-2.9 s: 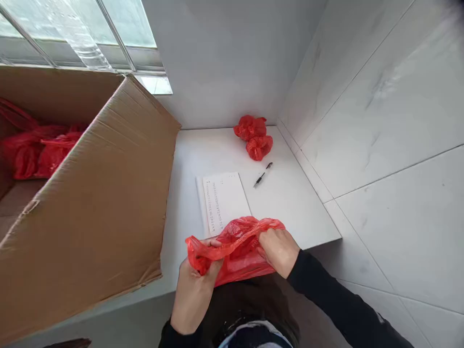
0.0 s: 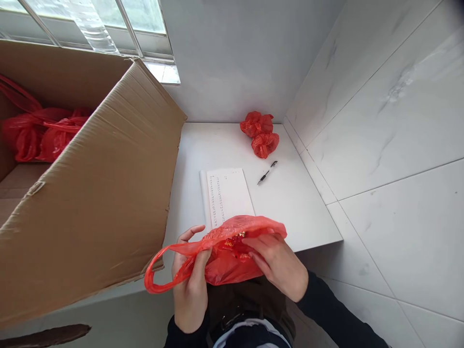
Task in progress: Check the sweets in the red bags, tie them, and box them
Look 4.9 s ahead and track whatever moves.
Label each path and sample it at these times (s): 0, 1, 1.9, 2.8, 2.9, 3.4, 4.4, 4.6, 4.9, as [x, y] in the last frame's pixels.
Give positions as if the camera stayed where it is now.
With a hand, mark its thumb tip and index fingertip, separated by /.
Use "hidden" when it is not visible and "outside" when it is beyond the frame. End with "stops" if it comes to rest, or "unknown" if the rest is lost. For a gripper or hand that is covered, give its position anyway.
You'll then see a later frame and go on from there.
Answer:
red plastic bag of sweets: [231, 251] [236, 249] [248, 253] [230, 278] [230, 272] [235, 257] [227, 254] [230, 252] [225, 241]
left hand: [209, 242]/[206, 233] [209, 247]/[210, 240] [223, 258]/[232, 274] [243, 247]/[246, 273] [229, 233]/[242, 255] [217, 259]/[241, 255] [183, 278]/[194, 256] [214, 270]/[222, 245] [223, 256]/[230, 233]
right hand: [255, 249]/[242, 241] [268, 228]/[268, 228] [281, 237]/[276, 231] [245, 251]/[235, 244] [254, 240]/[245, 241] [243, 224]/[227, 225] [267, 222]/[268, 226] [257, 232]/[255, 234] [232, 250]/[230, 247]

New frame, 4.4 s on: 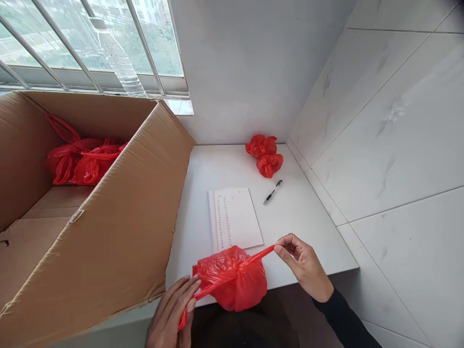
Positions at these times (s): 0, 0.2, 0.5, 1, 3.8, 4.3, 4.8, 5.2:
red plastic bag of sweets: [236, 278] [239, 276] [234, 265] [238, 275] [21, 190] stops
red plastic bag of sweets: [270, 164] [270, 164] [270, 164] [270, 164] [270, 164] [264, 159] [243, 232] [243, 242]
left hand: [192, 302]/[203, 278] [222, 295]/[231, 268] [231, 280]/[239, 255] [220, 284]/[227, 258] unknown
right hand: [276, 245]/[277, 249] [266, 256]/[263, 257] [241, 273]/[238, 270] [260, 258]/[260, 259] [263, 216]/[261, 215] [253, 165]/[256, 161] [245, 253]/[236, 233] [256, 243]/[247, 233]

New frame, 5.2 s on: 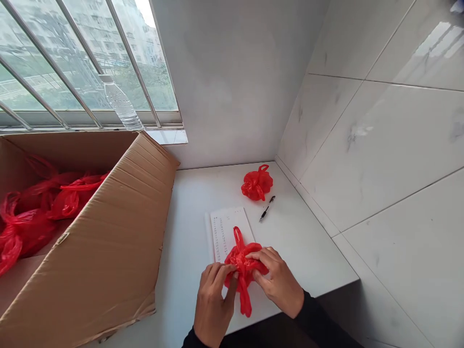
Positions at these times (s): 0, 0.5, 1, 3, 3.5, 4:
red plastic bag of sweets: [244, 265] [249, 287] [243, 291] [248, 303] [244, 300] [241, 294]
left hand: [231, 276]/[234, 268] [229, 284]/[232, 270] [218, 288]/[223, 274] [218, 297]/[206, 280] [207, 294]/[198, 275] [213, 293]/[201, 273]
right hand: [257, 265]/[248, 255] [268, 270]/[258, 258] [259, 263]/[256, 255] unknown

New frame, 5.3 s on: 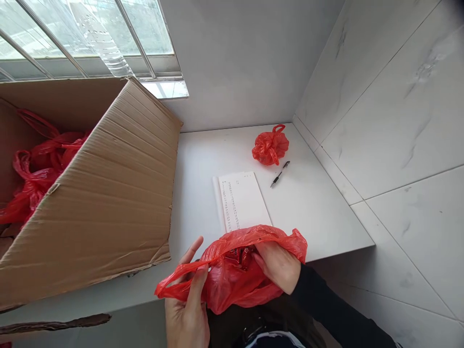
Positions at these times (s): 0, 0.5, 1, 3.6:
red plastic bag of sweets: [239, 269] [246, 269] [248, 266] [262, 271]
left hand: [208, 260]/[196, 241] [210, 260]/[201, 241] [214, 256]/[207, 240] [228, 273]/[226, 257]
right hand: [258, 252]/[246, 244] [273, 254]/[252, 251] [267, 246]/[266, 245] [309, 257]/[301, 240]

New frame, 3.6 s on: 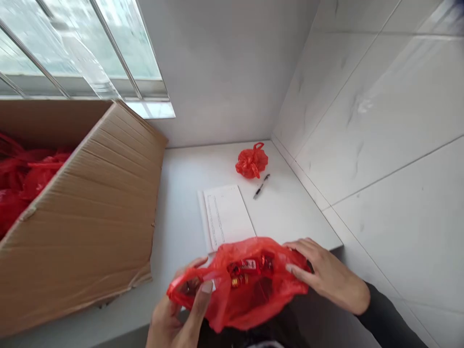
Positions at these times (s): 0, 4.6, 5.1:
red plastic bag of sweets: [246, 282] [244, 300] [233, 298]
left hand: [214, 286]/[212, 272] [244, 260]/[248, 276] [238, 257]/[241, 248]
right hand: [289, 264]/[282, 248] [245, 253]/[234, 231] [232, 270]/[226, 263]

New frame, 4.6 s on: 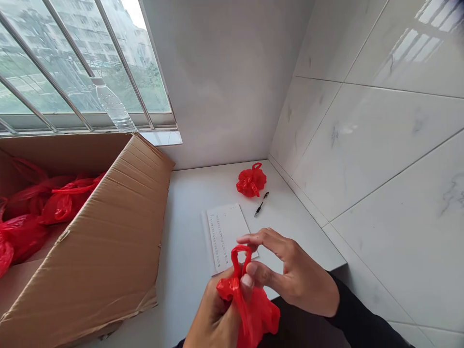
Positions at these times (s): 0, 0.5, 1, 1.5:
red plastic bag of sweets: [252, 309] [242, 309] [241, 298] [241, 297]
left hand: [251, 274]/[255, 291] [245, 271]/[247, 264] [239, 262]/[248, 277] [236, 285]/[246, 281]
right hand: [251, 266]/[242, 247] [240, 282]/[235, 276] [247, 258]/[239, 242] [247, 250]/[233, 253]

